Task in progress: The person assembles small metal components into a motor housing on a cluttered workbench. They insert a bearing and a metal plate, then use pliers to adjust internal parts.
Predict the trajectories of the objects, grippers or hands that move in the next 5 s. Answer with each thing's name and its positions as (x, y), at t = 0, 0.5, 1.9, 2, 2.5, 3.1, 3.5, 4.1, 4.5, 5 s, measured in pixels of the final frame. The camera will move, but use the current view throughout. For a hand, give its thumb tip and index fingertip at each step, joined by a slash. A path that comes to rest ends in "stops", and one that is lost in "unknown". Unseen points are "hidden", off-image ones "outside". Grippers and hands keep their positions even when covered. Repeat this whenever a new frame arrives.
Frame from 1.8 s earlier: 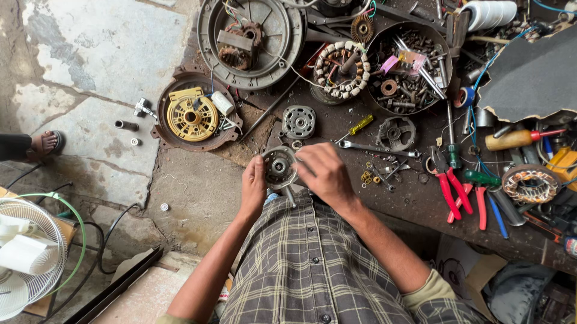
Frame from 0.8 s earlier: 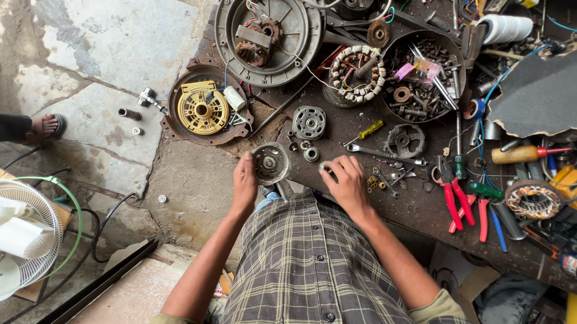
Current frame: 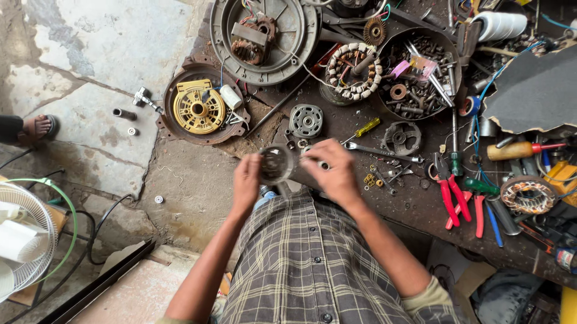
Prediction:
grey metal motor housing with a protruding pin: (274, 165) (251, 166) (293, 197) (306, 198) (359, 184) (372, 175) stops
small yellow and orange plastic packet: (424, 66) (424, 66) (424, 66) (424, 66) (424, 66) (461, 43) (405, 191) (464, 222) (519, 252) outside
left hand: (256, 155)/(266, 163) (230, 157)/(242, 166) (280, 189)/(282, 191) (298, 191)/(297, 191) (362, 177)/(351, 170) (380, 189)/(373, 182) (408, 201)/(403, 186) (546, 292)/(543, 282) (536, 305)/(540, 296) (540, 303)/(570, 308)
right hand: (306, 164)/(308, 158) (287, 155)/(285, 149) (332, 146)/(333, 140) (355, 154)/(355, 149) (359, 143)/(360, 146) (453, 53)/(457, 41) (409, 190)/(406, 184) (546, 248)/(528, 235) outside outside

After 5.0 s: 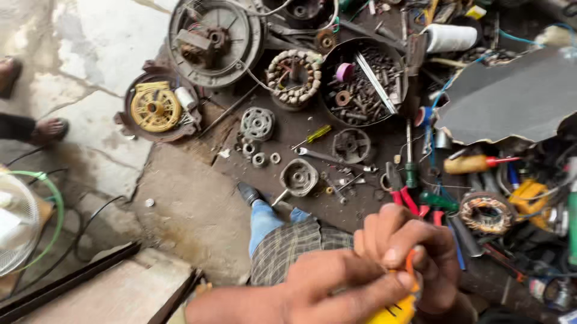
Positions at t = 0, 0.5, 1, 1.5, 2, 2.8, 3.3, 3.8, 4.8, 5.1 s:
grey metal motor housing with a protruding pin: (299, 177) (299, 177) (299, 177) (299, 177) (299, 177) (293, 182) (293, 179) (295, 179) (301, 179) (288, 181)
small yellow and orange plastic packet: (397, 299) (268, 223) (269, 233) (288, 200) (287, 188) hidden hidden hidden hidden hidden
left hand: (368, 298)/(378, 298) (274, 225)/(273, 223) (264, 240)/(263, 235) (291, 208)/(278, 195) (275, 182)/(276, 174) (297, 202)/(276, 170) (303, 201)/(281, 169) (303, 203)/(281, 170) (297, 200)/(289, 181) (282, 201)/(276, 189)
right hand: (428, 262)/(391, 272) outside outside/(245, 315) (293, 184)/(282, 188) (314, 181)/(305, 175) (319, 179)/(315, 176) (297, 181)/(295, 175) (298, 181)/(297, 176) (319, 159)/(312, 151) (327, 200)/(328, 196)

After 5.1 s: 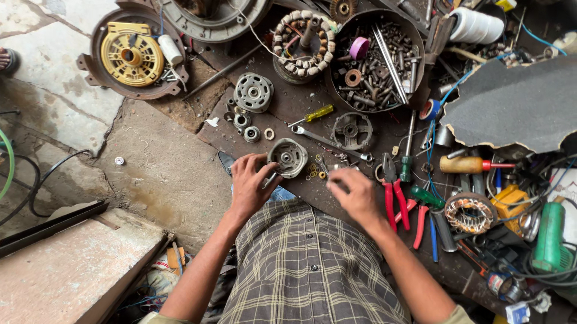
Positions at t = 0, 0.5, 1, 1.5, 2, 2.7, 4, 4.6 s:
round metal bearing cap: (252, 134) (252, 134) (258, 133) (276, 123) stops
small beige washer ring: (269, 134) (269, 134) (269, 134) (269, 134) (269, 134) (269, 134) (269, 136) (286, 155)
left hand: (281, 179)/(276, 165) (251, 157)/(249, 151) (244, 176)/(243, 172) (237, 151)/(236, 146) (247, 164)/(247, 161) (282, 165)/(279, 155) (243, 176)/(243, 171) (279, 184)/(276, 179)
right hand: (328, 183)/(329, 178) (312, 172)/(316, 164) (256, 142)/(255, 125) (274, 131)/(276, 119) (259, 133)/(257, 125) (290, 158)/(286, 151) (269, 131)/(268, 131) (286, 155)/(290, 150)

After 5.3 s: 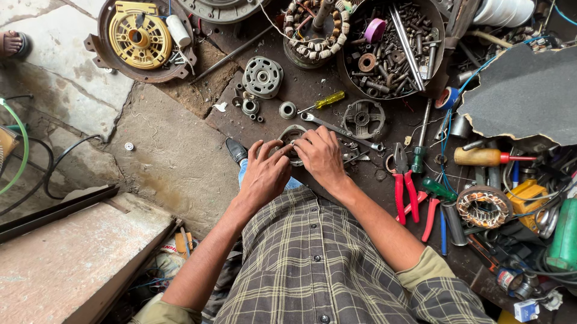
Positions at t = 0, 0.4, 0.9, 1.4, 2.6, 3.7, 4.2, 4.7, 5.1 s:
round metal bearing cap: (288, 110) (288, 110) (288, 110) (288, 110) (288, 110) (288, 110) (288, 110) (287, 111) (301, 103)
left hand: (288, 168)/(284, 164) (288, 166)/(284, 164) (288, 167)/(284, 165) (289, 156)/(286, 153) (292, 157)/(293, 140) (294, 165)/(289, 142) (296, 166)/(290, 144) (295, 168)/(285, 139) (293, 168)/(284, 140)
right hand: (295, 149)/(297, 143) (296, 152)/(297, 146) (295, 148)/(296, 141) (298, 150)/(297, 136) (297, 167)/(297, 148) (299, 157)/(299, 139) (298, 157)/(300, 138) (291, 121)/(292, 112) (303, 117)/(305, 108)

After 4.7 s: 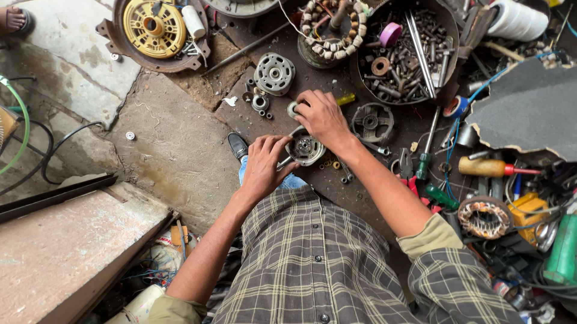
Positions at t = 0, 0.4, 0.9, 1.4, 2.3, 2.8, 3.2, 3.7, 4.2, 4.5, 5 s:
grey metal motor housing with a protruding pin: (306, 146) (305, 144) (306, 146) (305, 147) (305, 146) (305, 147) (306, 151) (310, 148) (290, 151) (273, 144) (271, 142)
round metal bearing cap: (295, 109) (310, 102) (334, 116) (311, 147) (306, 146) (305, 148) (305, 151) (309, 150) (288, 153) (269, 145) (268, 141)
left hand: (299, 168)/(290, 138) (297, 167)/(290, 138) (297, 169)/(292, 142) (298, 169)/(292, 141) (299, 168)/(293, 142) (297, 159)/(290, 135) (299, 148)/(289, 139) (301, 158)/(294, 146) (285, 158)/(283, 158) (265, 151)/(264, 147) (263, 147)/(262, 148)
right hand: (298, 120)/(299, 111) (310, 116)/(313, 108) (347, 117)/(337, 105) (312, 156)/(312, 137) (307, 155)/(304, 140) (306, 157)/(302, 141) (311, 150)/(316, 130) (310, 154)/(318, 132) (290, 151)/(296, 131) (272, 149)/(279, 124) (272, 142)/(281, 126)

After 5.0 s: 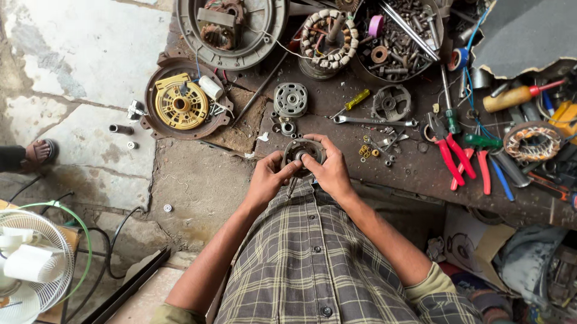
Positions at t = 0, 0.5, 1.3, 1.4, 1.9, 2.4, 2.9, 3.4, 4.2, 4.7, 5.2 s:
grey metal motor housing with a protruding pin: (303, 156) (306, 155) (305, 150) (306, 149) (307, 141) (309, 142) (311, 144) (311, 146) (329, 152) (331, 160) (321, 154)
round metal bearing cap: (301, 156) (304, 155) (302, 150) (302, 150) (308, 139) (310, 141) (311, 143) (312, 145) (328, 152) (331, 163) hidden
left hand: (298, 162)/(296, 164) (300, 161)/(299, 159) (299, 159)/(300, 151) (300, 160)/(300, 146) (301, 143)/(303, 135) (305, 143)/(307, 139) (305, 148)/(301, 146) (305, 149)/(308, 141) (319, 166)/(319, 149) (324, 170)/(323, 157) (313, 155)/(310, 150)
right hand: (303, 156)/(305, 139) (305, 157)/(307, 137) (307, 151)/(307, 141) (308, 151)/(308, 140) (322, 144)/(314, 133) (315, 151)/(315, 129) (306, 153)/(315, 122) (317, 155)/(321, 120) (328, 162)/(336, 137) (335, 167)/(338, 145) (320, 153)/(318, 138)

